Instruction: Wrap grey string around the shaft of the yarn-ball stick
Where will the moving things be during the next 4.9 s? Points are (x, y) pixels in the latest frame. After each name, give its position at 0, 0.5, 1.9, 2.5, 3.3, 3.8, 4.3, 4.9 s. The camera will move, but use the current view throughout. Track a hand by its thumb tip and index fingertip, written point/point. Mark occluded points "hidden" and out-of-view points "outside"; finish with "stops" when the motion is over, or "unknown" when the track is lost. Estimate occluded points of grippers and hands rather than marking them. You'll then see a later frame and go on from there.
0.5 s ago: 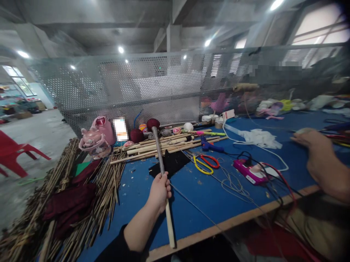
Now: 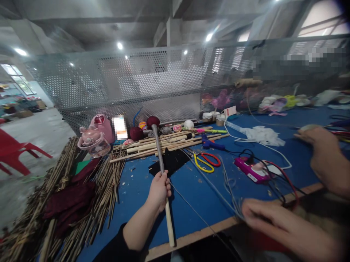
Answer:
wooden stick with maroon yarn-ball head: (163, 173) (163, 173) (167, 174) (167, 177) (173, 175) (175, 171) (172, 172) (173, 169)
grey string: hidden (197, 213) (200, 202) (203, 206) (206, 204) (206, 198) (200, 196) (201, 195)
left hand: (167, 170)/(167, 171) (167, 170)/(167, 171) (171, 176)/(167, 172) (176, 187)/(168, 177) (176, 181)/(178, 182) (183, 177)/(179, 185) (183, 181)/(183, 188) (183, 182)/(182, 186)

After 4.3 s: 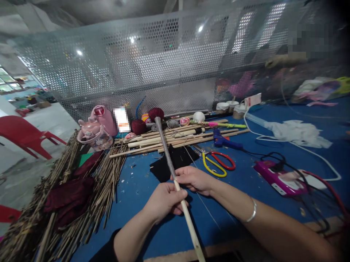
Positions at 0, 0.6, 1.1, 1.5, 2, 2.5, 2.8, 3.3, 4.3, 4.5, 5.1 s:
left hand: (186, 189)/(187, 195) (187, 191)/(185, 194) (189, 193)/(186, 194) (187, 192)/(188, 192) (185, 189)/(184, 193) (188, 194)/(187, 196) (188, 193)/(191, 193) (187, 190)/(189, 191) (188, 194)/(190, 193) (190, 195)/(184, 196) (189, 191)/(186, 194)
right hand: (176, 178)/(174, 180) (177, 174)/(178, 176) (173, 178)/(176, 181) (175, 175)/(178, 180) (176, 175)/(179, 178) (176, 176)/(181, 178) (176, 177)/(176, 179) (176, 174)/(177, 179) (175, 176)/(176, 179) (173, 177)/(178, 178) (174, 174)/(179, 177)

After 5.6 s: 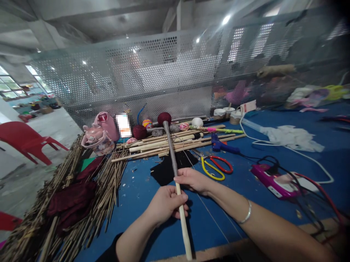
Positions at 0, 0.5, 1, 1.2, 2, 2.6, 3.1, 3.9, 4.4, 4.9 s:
left hand: (187, 195)/(186, 197) (186, 193)/(184, 197) (188, 195)/(186, 200) (186, 192)/(189, 194) (190, 197)/(189, 198) (187, 193)/(186, 196) (187, 193)/(187, 196) (188, 195)/(189, 197) (186, 192)/(186, 194) (173, 180)/(172, 189)

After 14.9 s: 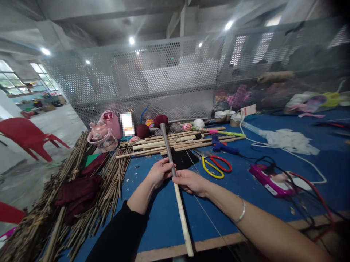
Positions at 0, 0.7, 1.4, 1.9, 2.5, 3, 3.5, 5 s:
left hand: (174, 163)/(174, 160) (173, 163)/(173, 158) (174, 163)/(173, 159) (173, 163)/(173, 157) (176, 164)/(174, 161) (174, 162)/(174, 158) (157, 155)/(160, 155) (175, 164)/(174, 161)

